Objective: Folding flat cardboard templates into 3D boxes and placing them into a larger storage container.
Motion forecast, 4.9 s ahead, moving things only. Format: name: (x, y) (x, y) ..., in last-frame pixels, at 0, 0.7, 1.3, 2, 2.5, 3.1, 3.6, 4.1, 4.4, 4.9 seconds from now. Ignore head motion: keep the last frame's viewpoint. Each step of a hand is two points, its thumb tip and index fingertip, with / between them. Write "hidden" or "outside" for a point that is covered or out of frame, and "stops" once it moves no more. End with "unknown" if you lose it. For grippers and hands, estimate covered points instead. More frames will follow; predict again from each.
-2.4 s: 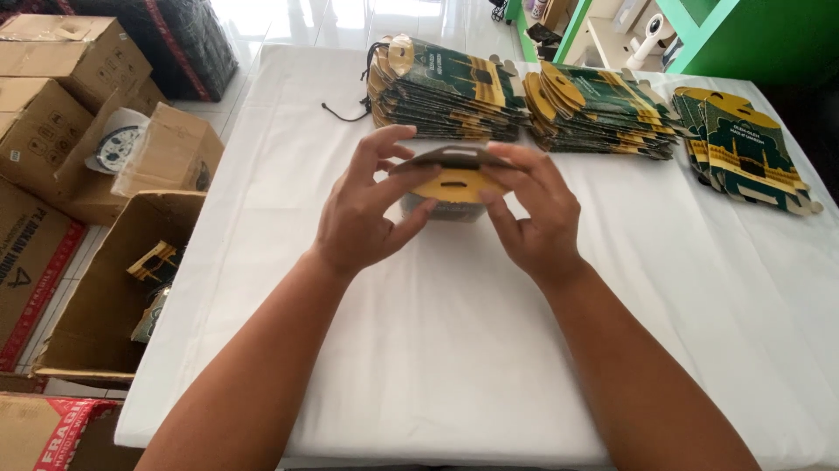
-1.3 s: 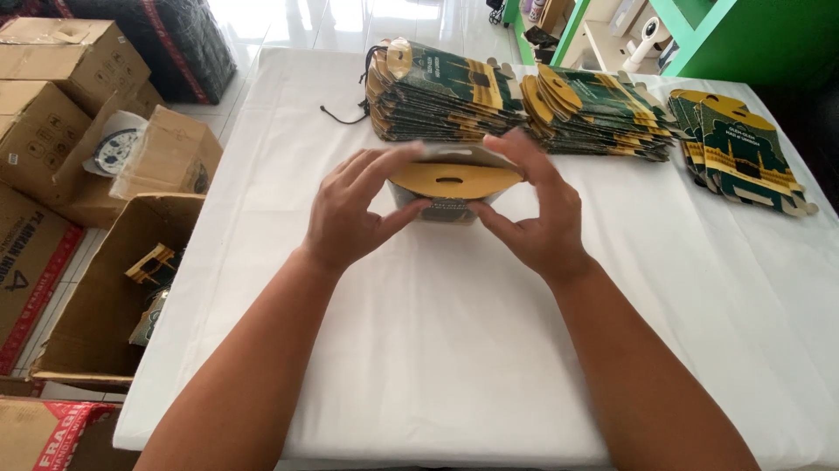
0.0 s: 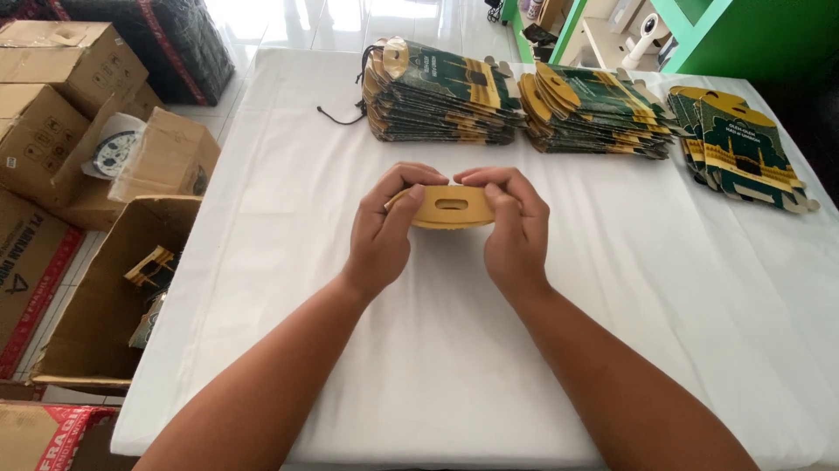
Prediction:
green and yellow cardboard gift box: (450, 207) (417, 200) (59, 197) hidden hidden hidden hidden hidden hidden hidden
green and yellow cardboard gift box: (450, 73) (450, 73) (450, 73) (450, 73) (450, 73) (443, 75) (476, 139) (448, 161) (447, 180) (451, 183)
left hand: (417, 184)/(443, 183) (400, 170)/(385, 145) (30, 221)/(7, 215) (387, 204)/(388, 173) (440, 231)/(446, 206) (440, 230)/(444, 202) (344, 142)/(396, 140) (424, 169)/(420, 155) (476, 248)/(422, 122) (478, 225)/(421, 132)
right hand: (495, 184)/(465, 185) (425, 231)/(437, 212) (435, 228)/(425, 237) (422, 225)/(422, 229) (448, 191)/(458, 180) (504, 75)/(507, 78) (527, 135)/(537, 131) (477, 167)/(476, 141) (451, 208)/(453, 120) (479, 198)/(494, 154)

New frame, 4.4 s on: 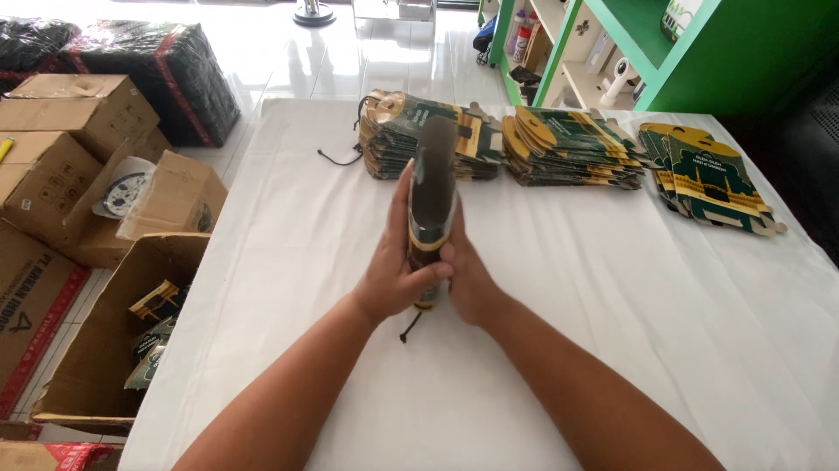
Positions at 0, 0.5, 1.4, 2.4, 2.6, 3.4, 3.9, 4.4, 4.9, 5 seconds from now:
green and yellow cardboard gift box: (431, 216) (436, 218) (434, 229) (430, 227) (436, 227) (442, 228) (440, 224) (421, 195) (453, 211) (451, 210)
left hand: (459, 276)/(409, 166) (462, 255)/(409, 174) (395, 226)/(410, 213) (402, 235)/(420, 206) (424, 255)/(428, 221) (426, 253)/(433, 236) (420, 248)/(427, 233) (391, 209)/(355, 146) (448, 252)/(434, 192) (451, 259)/(428, 196)
right hand: (433, 240)/(436, 164) (460, 231)/(471, 193) (454, 230)/(439, 214) (433, 265)/(454, 236) (432, 270)/(454, 232) (451, 243)/(459, 238) (437, 253)/(467, 236) (452, 228)/(463, 203) (482, 212)/(460, 189) (474, 220)/(448, 199)

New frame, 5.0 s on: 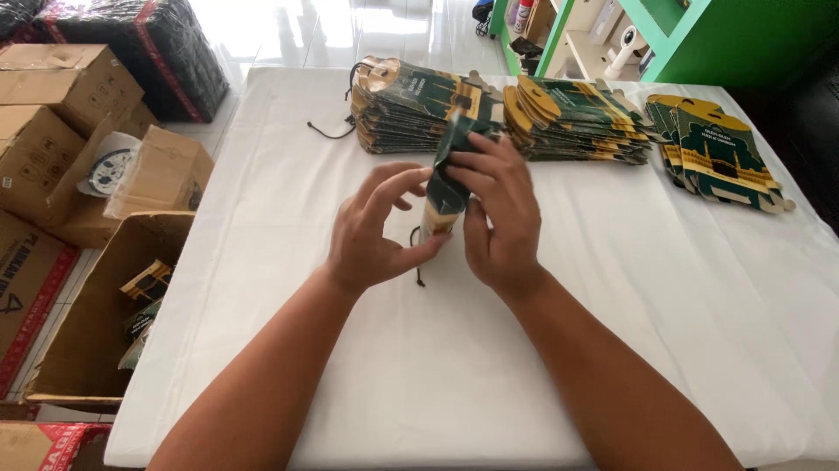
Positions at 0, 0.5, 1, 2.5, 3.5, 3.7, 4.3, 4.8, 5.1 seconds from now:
green and yellow cardboard gift box: (450, 183) (440, 187) (437, 187) (451, 181) (450, 183) (449, 179) (428, 190) (427, 190) (410, 180)
left hand: (449, 236)/(425, 168) (442, 243)/(422, 194) (435, 227)/(430, 210) (429, 200)/(417, 192) (439, 214)/(408, 219) (435, 210)/(398, 215) (429, 211)/(433, 193) (438, 213)/(432, 196) (424, 195)/(418, 191)
right hand: (474, 194)/(446, 171) (453, 212)/(467, 174) (457, 214)/(457, 210) (437, 198)/(450, 194) (443, 197)/(456, 205) (456, 200)/(455, 175) (443, 200)/(439, 177) (439, 199)/(437, 178) (432, 208)/(438, 160)

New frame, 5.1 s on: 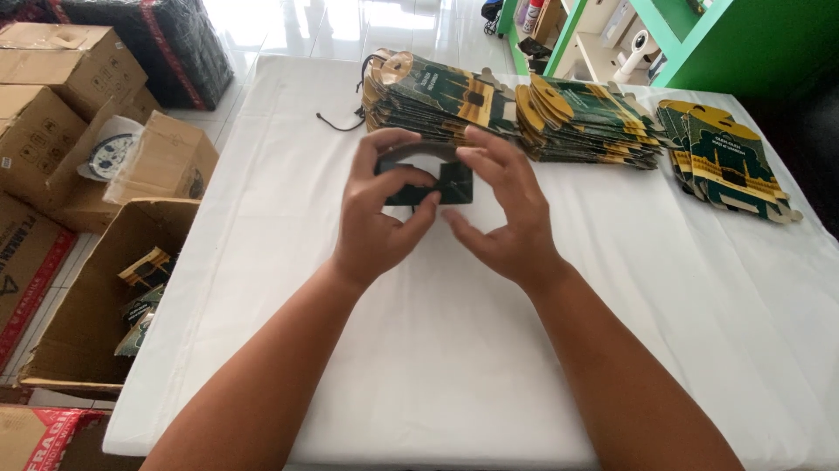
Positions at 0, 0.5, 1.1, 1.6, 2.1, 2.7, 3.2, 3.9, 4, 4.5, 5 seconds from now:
green and yellow cardboard gift box: (423, 175) (419, 173) (437, 160) (433, 161) (426, 170) (419, 163) (452, 185) (452, 186) (451, 185) (446, 178) (445, 190)
left hand: (436, 192)/(430, 187) (433, 188)/(422, 189) (418, 182)/(400, 157) (416, 181)/(390, 147) (440, 232)/(409, 144) (447, 214)/(402, 155) (467, 245)/(437, 197) (466, 242)/(432, 191) (468, 242)/(434, 190) (446, 213)/(387, 111) (456, 229)/(433, 162)
right hand: (444, 205)/(454, 157) (440, 208)/(442, 180) (468, 184)/(483, 170) (461, 187)/(486, 165) (464, 254)/(440, 184) (472, 235)/(437, 183) (448, 198)/(486, 207) (460, 189)/(491, 196) (459, 193)/(486, 195) (451, 202)/(491, 142) (448, 230)/(468, 165)

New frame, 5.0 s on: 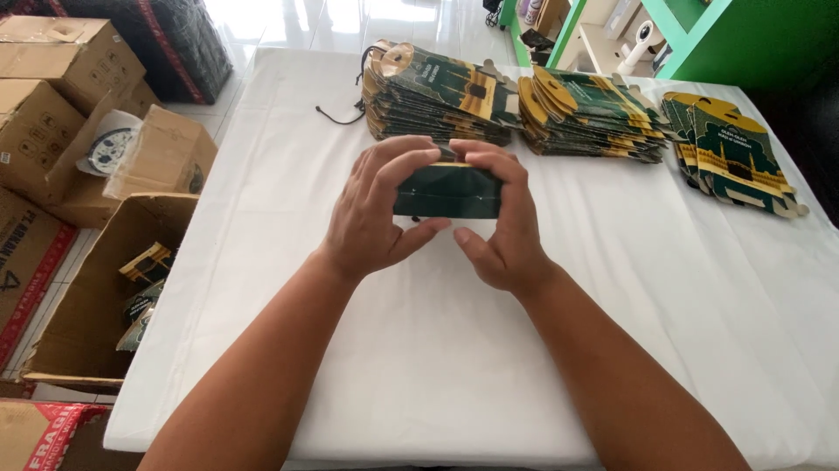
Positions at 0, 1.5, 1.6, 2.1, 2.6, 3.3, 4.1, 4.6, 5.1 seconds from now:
green and yellow cardboard gift box: (447, 184) (475, 142) (461, 181) (433, 169) (440, 173) (441, 187) (440, 182) stops
left hand: (458, 225)/(435, 156) (424, 165)/(355, 102) (440, 175)/(380, 105) (457, 210)/(394, 104) (461, 216)/(407, 109) (469, 245)/(422, 121) (417, 179)/(402, 149) (426, 178)/(414, 164) (424, 175)/(415, 163)
right hand: (450, 226)/(470, 159) (508, 149)/(550, 122) (482, 161)/(522, 129) (486, 184)/(473, 123) (534, 152)/(534, 152) (496, 176)/(484, 181) (468, 193)/(469, 181) (471, 180)/(475, 162) (471, 178)/(478, 156)

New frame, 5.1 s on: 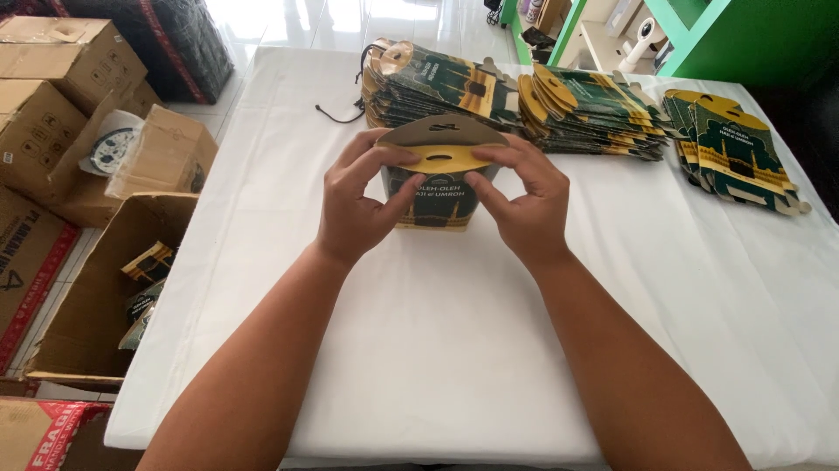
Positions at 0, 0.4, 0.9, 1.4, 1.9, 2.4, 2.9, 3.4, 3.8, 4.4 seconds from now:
green and yellow cardboard gift box: (442, 177) (441, 180) (442, 187) (440, 189) (444, 195) (444, 197) (444, 190) (72, 198) (39, 325) (67, 350)
left hand: (423, 173)/(414, 160) (425, 176)/(408, 130) (422, 180)/(417, 163) (417, 167)/(407, 178) (420, 175)/(435, 167) (421, 169)/(448, 167) (428, 234)/(424, 190) (36, 223)/(43, 211) outside (425, 195)/(431, 175)
right hand: (470, 176)/(478, 154) (471, 179)/(491, 134) (466, 183)/(480, 162) (471, 182)/(475, 182) (474, 178)/(469, 173) (485, 175)/(454, 170) (424, 226)/(452, 170) (434, 234)/(430, 215) (439, 234)/(431, 217) (436, 216)/(432, 210)

